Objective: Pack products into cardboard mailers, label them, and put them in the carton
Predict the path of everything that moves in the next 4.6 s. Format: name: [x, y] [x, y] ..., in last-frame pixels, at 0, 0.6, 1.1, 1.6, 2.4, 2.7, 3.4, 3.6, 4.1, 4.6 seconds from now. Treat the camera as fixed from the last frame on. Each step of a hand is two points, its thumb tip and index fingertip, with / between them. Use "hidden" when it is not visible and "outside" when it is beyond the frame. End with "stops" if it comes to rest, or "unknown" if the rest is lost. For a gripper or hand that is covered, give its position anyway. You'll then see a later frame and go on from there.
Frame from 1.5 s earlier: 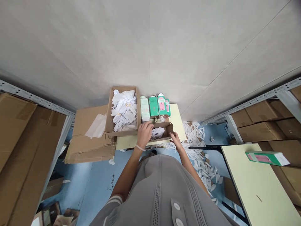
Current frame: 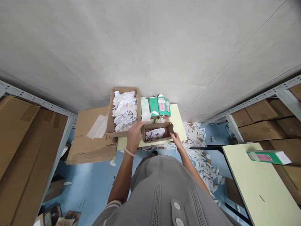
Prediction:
small brown cardboard mailer: [158, 132] [159, 132] [159, 133] [158, 133] [180, 143] [217, 162] outside outside outside outside
white paper filler scrap: [146, 117] [160, 132] [161, 132] hidden hidden hidden hidden hidden hidden hidden
left hand: [139, 129]/[147, 123] [153, 137]/[160, 134] [151, 138]/[156, 133] [145, 139]/[140, 137] [166, 143]/[164, 138] [201, 157]/[197, 149] [255, 207]/[247, 197] [280, 218]/[271, 208] [298, 203]/[291, 195] [298, 198]/[292, 191]
right hand: [171, 133]/[171, 133] [171, 134]/[171, 134] [171, 134]/[171, 134] [171, 135]/[171, 135] [196, 151]/[195, 149] [239, 180]/[233, 175] outside outside unknown

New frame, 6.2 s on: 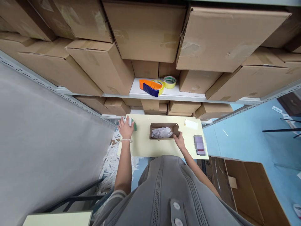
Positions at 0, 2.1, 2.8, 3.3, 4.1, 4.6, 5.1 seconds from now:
green product box: [130, 124] [164, 129] [164, 129] [164, 131] [164, 128] stops
left hand: [133, 123]/[128, 117] [157, 127]/[153, 123] [156, 128]/[154, 126] [156, 127]/[153, 125] [150, 128]/[145, 125] [154, 131]/[149, 127] [154, 134]/[149, 127]
right hand: [174, 135]/[176, 133] [174, 128]/[175, 126] [173, 127]/[176, 124] [175, 127]/[175, 123] [179, 129]/[181, 123] [174, 132]/[177, 126] [173, 134]/[177, 127]

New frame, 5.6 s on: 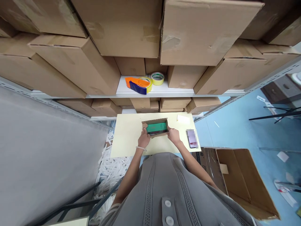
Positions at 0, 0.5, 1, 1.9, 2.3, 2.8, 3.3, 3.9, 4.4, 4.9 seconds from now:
left hand: [147, 134]/[145, 128] [149, 134]/[148, 129] [149, 134]/[148, 129] [151, 135]/[148, 128] [150, 133]/[148, 128] [146, 137]/[148, 132] [144, 133]/[145, 132] [146, 140]/[146, 140] [144, 131]/[145, 134] [145, 130]/[140, 126]
right hand: [168, 133]/[168, 127] [164, 134]/[164, 134] [168, 133]/[167, 130] [168, 136]/[165, 135] [166, 133]/[164, 132] [169, 132]/[167, 133] [168, 128]/[168, 131] [167, 137]/[167, 138] [166, 128]/[168, 131] [166, 127]/[169, 121]

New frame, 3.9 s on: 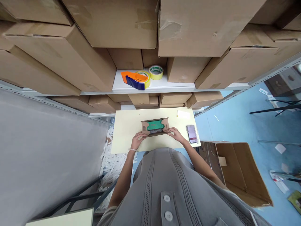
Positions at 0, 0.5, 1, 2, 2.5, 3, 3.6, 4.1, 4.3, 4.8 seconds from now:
orange and blue tape dispenser: [136, 80] [136, 80] [136, 80] [136, 80] [136, 80] [136, 80] [136, 80] [135, 80] [133, 80] [161, 108]
left hand: [145, 137]/[146, 137] [144, 128]/[144, 130] [144, 126]/[139, 123] [147, 126]/[149, 119] [148, 125]/[150, 120] [148, 130]/[150, 124] [157, 132]/[155, 123] stops
right hand: [167, 134]/[167, 134] [166, 125]/[168, 127] [165, 124]/[169, 117] [165, 124]/[159, 118] [160, 125]/[158, 119] [161, 130]/[160, 123] [159, 122]/[157, 117] [134, 84]/[138, 80] [132, 85]/[138, 83] [168, 102]/[166, 109]

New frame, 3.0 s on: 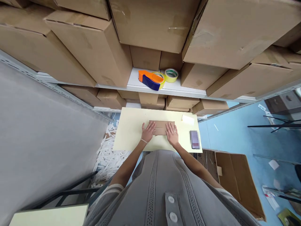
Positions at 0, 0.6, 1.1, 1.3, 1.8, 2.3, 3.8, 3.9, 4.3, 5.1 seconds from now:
orange and blue tape dispenser: [151, 80] [151, 80] [150, 80] [150, 79] [173, 110] [173, 124] [160, 123] stops
left hand: [154, 130]/[157, 124] [163, 134]/[162, 124] [162, 133]/[161, 124] [162, 133]/[161, 124] [163, 134]/[161, 124] [163, 133]/[161, 124] [143, 123]/[142, 125] [145, 122]/[144, 125] [149, 124]/[149, 125] [154, 134]/[150, 119]
right hand: [167, 132]/[166, 124] [166, 124]/[165, 119] [151, 84]/[154, 80] [150, 84]/[154, 83] [183, 105]/[178, 112] [178, 117]/[182, 124] [165, 116]/[170, 124] stops

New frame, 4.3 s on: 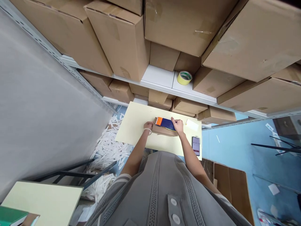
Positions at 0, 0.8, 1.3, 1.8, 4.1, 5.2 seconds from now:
orange and blue tape dispenser: [165, 123] [165, 123] [163, 123] [185, 127] [192, 131] [162, 79]
left hand: [153, 122]/[153, 123] [157, 133]/[156, 117] [156, 134]/[161, 119] stops
right hand: [172, 117]/[175, 126] [172, 117]/[174, 126] [170, 118]/[170, 125] [191, 121]/[192, 129] [204, 125]/[199, 130] [159, 84]/[164, 80]

